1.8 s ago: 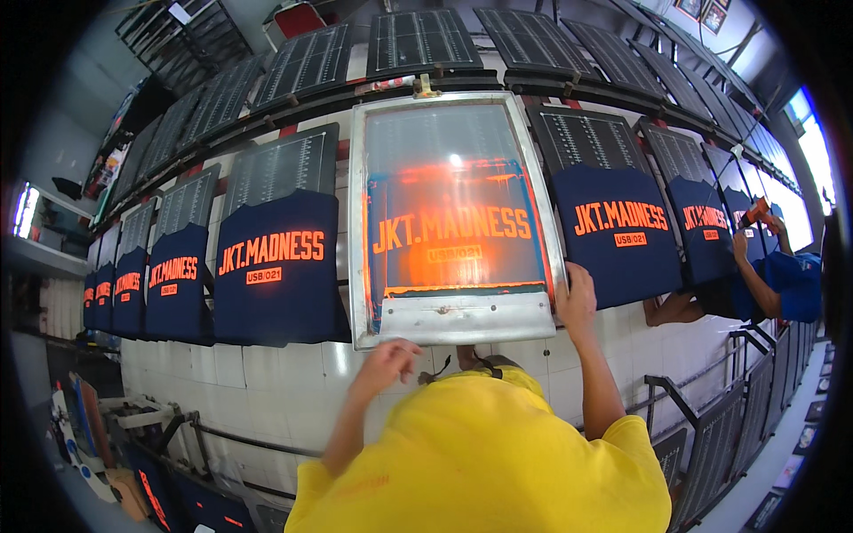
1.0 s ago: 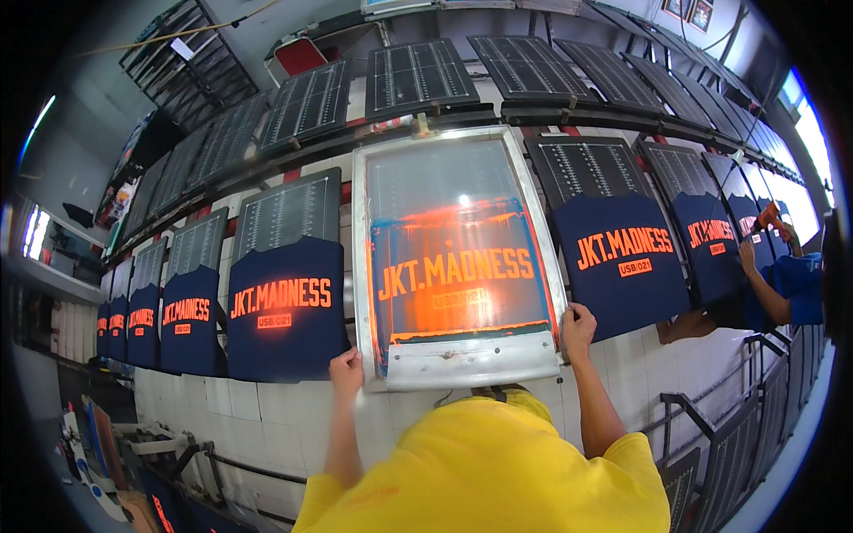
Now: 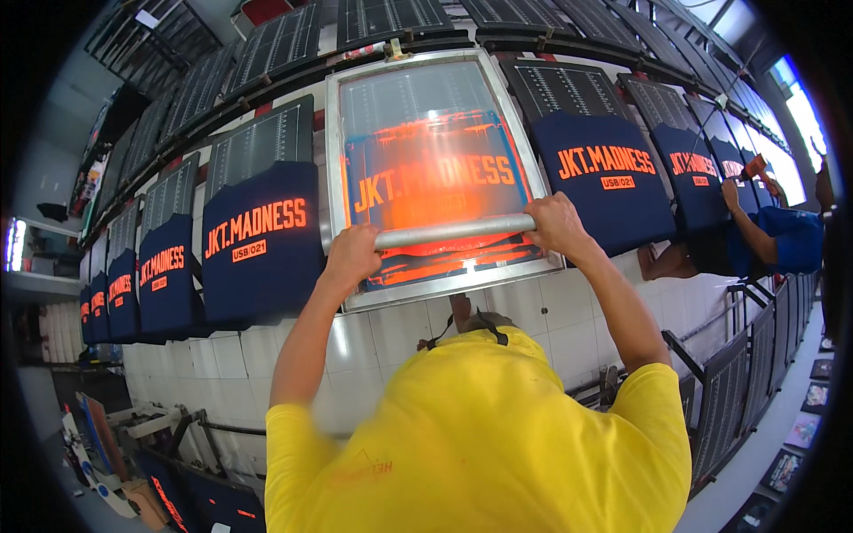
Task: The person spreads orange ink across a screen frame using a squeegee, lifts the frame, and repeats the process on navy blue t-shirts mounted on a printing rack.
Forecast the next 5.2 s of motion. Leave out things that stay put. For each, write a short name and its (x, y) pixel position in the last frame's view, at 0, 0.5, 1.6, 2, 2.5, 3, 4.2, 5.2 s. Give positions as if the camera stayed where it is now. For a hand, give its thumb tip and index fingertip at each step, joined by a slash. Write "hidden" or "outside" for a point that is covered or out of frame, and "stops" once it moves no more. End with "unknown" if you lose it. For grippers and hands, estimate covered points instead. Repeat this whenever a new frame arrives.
metal-handled squeegee: (453, 232) (460, 246) (435, 152) (443, 229) (443, 262) (424, 159) (434, 184) (435, 166)
left hand: (368, 256)/(373, 241) (378, 270)/(384, 253) (364, 177)/(368, 165) (356, 254)/(363, 236) (361, 279)/(369, 262) (347, 176)/(354, 167) (356, 207)/(363, 191) (341, 196)/(348, 179)
right hand: (533, 233)/(536, 224) (538, 247)/(535, 231) (504, 141)/(502, 132) (526, 219)/(520, 208) (527, 251)/(518, 238) (499, 154)/(497, 149) (513, 179)/(507, 170) (525, 160)/(520, 153)

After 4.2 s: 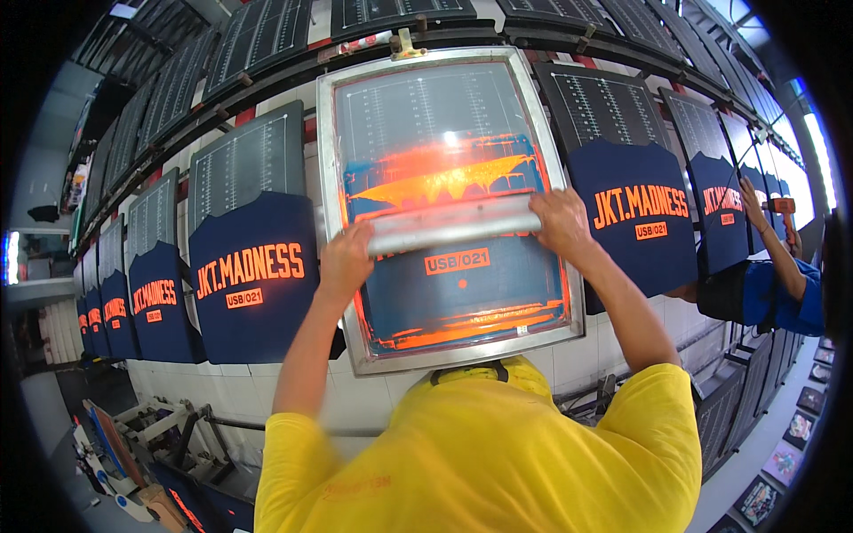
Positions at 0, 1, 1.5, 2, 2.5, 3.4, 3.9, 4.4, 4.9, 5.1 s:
aluminium screen printing frame: (446, 207) (446, 207) (446, 207) (446, 207) (450, 202) (448, 205) (446, 205) (408, 204) (279, 248) (263, 253)
metal-handled squeegee: (453, 224) (461, 228) (468, 327) (469, 335) (470, 319) (466, 327) (467, 328) (437, 343) (315, 359) (294, 353)
left hand: (362, 249)/(369, 230) (344, 255)/(353, 236) (381, 349)/(390, 331) (391, 362)/(388, 335) (348, 317)/(346, 305) (342, 307)/(344, 307) (336, 307)/(339, 303) (305, 317)/(308, 311) (224, 330)/(229, 327) (213, 326)/(219, 324)
right hand: (543, 223)/(538, 213) (566, 220)/(563, 214) (547, 326)/(548, 310) (541, 335)/(552, 312) (584, 265)/(584, 256) (579, 261)/(575, 259) (579, 257)/(574, 270) (568, 268)/(565, 290) (429, 303)/(431, 322) (394, 300)/(398, 318)

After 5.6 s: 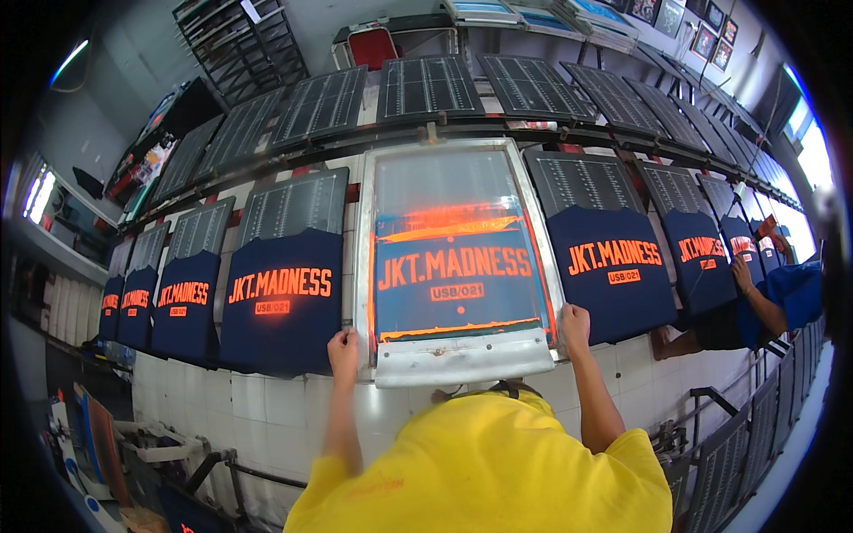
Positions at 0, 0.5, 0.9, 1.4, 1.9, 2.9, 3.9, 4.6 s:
metal-handled squeegee: (464, 358) (463, 362) (457, 364) (452, 365) (446, 371) (459, 358) (447, 223) (458, 307)
left hand: (352, 330)/(354, 331) (350, 333)/(351, 334) (352, 329)/(349, 337) (353, 331)/(349, 337) (347, 333)/(344, 341) (421, 397)/(431, 400) (451, 379)/(453, 400) (450, 380)/(451, 400)
right hand: (566, 305)/(565, 319) (564, 308)/(561, 318) (559, 305)/(556, 316) (555, 305)/(552, 312) (553, 310)/(548, 317) (495, 376)/(477, 355) (461, 230)/(457, 217) (475, 308)/(471, 296)

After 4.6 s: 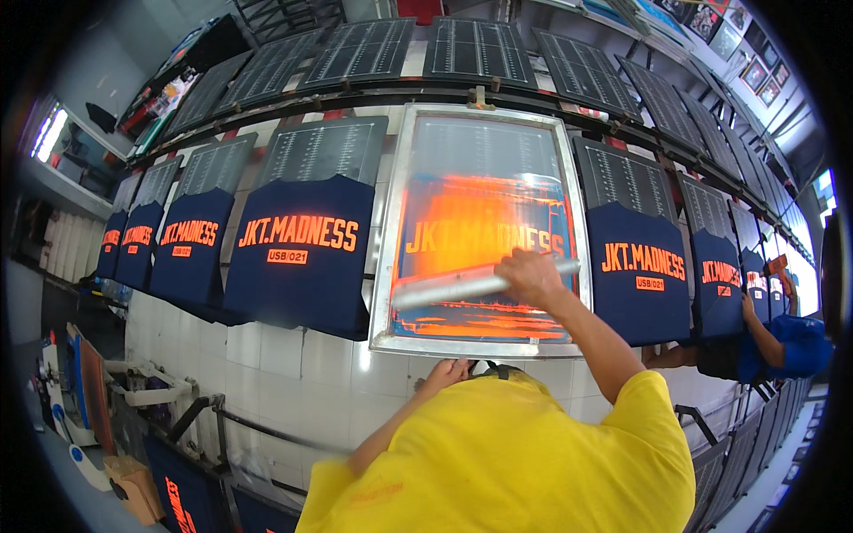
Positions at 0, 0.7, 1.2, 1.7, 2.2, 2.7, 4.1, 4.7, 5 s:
metal-handled squeegee: (482, 282) (499, 197) (492, 303) (484, 331) (480, 331) (484, 331) (492, 297) (497, 313) (496, 314)
left hand: (465, 357)/(463, 378) (460, 360)/(459, 378) (461, 356)/(459, 376) (464, 360)/(463, 374) (454, 373)/(457, 375) (368, 308)/(365, 300) (409, 302)/(415, 290) (414, 317)/(425, 301) (413, 316)/(424, 300)
right hand: (504, 288)/(503, 275) (519, 207)/(517, 195) (517, 311)/(516, 302) (495, 361)/(506, 336) (542, 325)/(552, 307) (583, 307)/(580, 301) (567, 316)/(570, 306) (571, 325)/(571, 314) (569, 328)/(569, 317)

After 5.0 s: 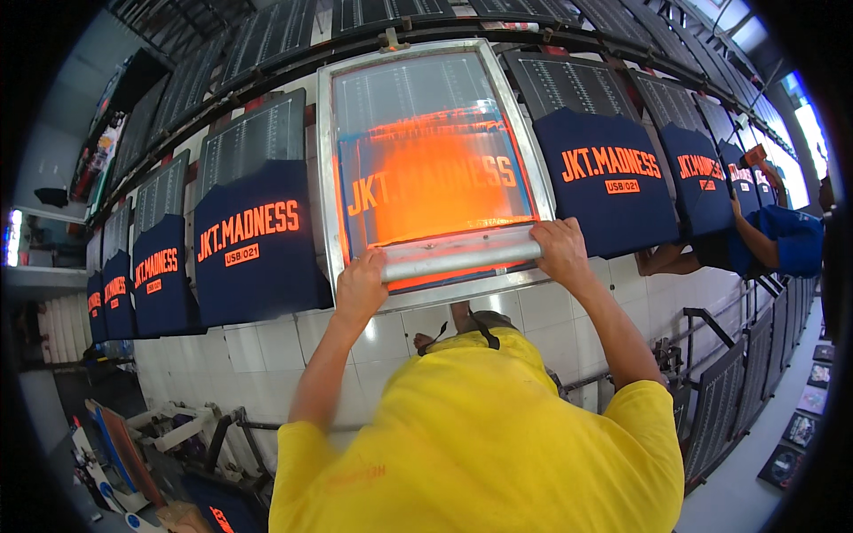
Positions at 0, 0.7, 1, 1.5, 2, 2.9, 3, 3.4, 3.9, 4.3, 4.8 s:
metal-handled squeegee: (460, 253) (451, 214) (434, 156) (442, 253) (435, 243) (443, 240) (447, 266) (441, 238) (424, 155) (417, 122) (445, 249)
left hand: (374, 277)/(379, 258) (367, 241)/(374, 220) (358, 184)/(363, 174) (356, 280)/(361, 265) (350, 265)/(358, 248) (352, 262)/(362, 247) (358, 284)/(367, 268) (355, 258)/(364, 240) (343, 176)/(352, 166) (326, 150)/(335, 138) (352, 271)/(360, 255)
right hand: (542, 250)/(537, 239) (530, 194)/(527, 187) (506, 139)/(504, 133) (529, 235)/(523, 227) (520, 231)/(515, 224) (531, 231)/(524, 221) (533, 255)/(527, 244) (526, 226)/(520, 218) (501, 146)/(501, 140) (506, 112)/(509, 109) (535, 233)/(530, 230)

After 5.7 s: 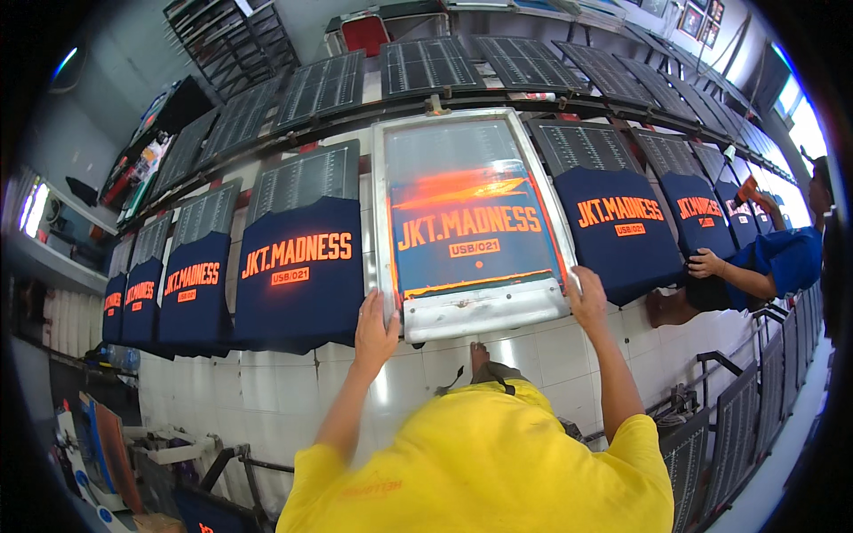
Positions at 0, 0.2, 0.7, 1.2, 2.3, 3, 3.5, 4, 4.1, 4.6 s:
aluminium screen printing frame: (467, 220) (468, 219) (467, 223) (463, 221) (302, 277) (313, 259) (322, 254) (319, 244) stops
metal-handled squeegee: (485, 310) (485, 310) (485, 316) (481, 319) (340, 381) (307, 357) (314, 351) (311, 336) stops
left hand: (398, 316)/(384, 295) (383, 305)/(380, 298) (380, 300)/(382, 308) (367, 299)/(371, 305) (233, 397)/(245, 407) (228, 331)/(237, 338) (238, 325)/(244, 328) (240, 317)/(246, 320) stops
right hand: (570, 285)/(575, 271) (581, 271)/(582, 262) (577, 263)/(575, 264) (576, 264)/(573, 280) (417, 287)/(415, 291) (406, 310)/(408, 317) (416, 307)/(417, 317) (412, 291)/(411, 305) stops

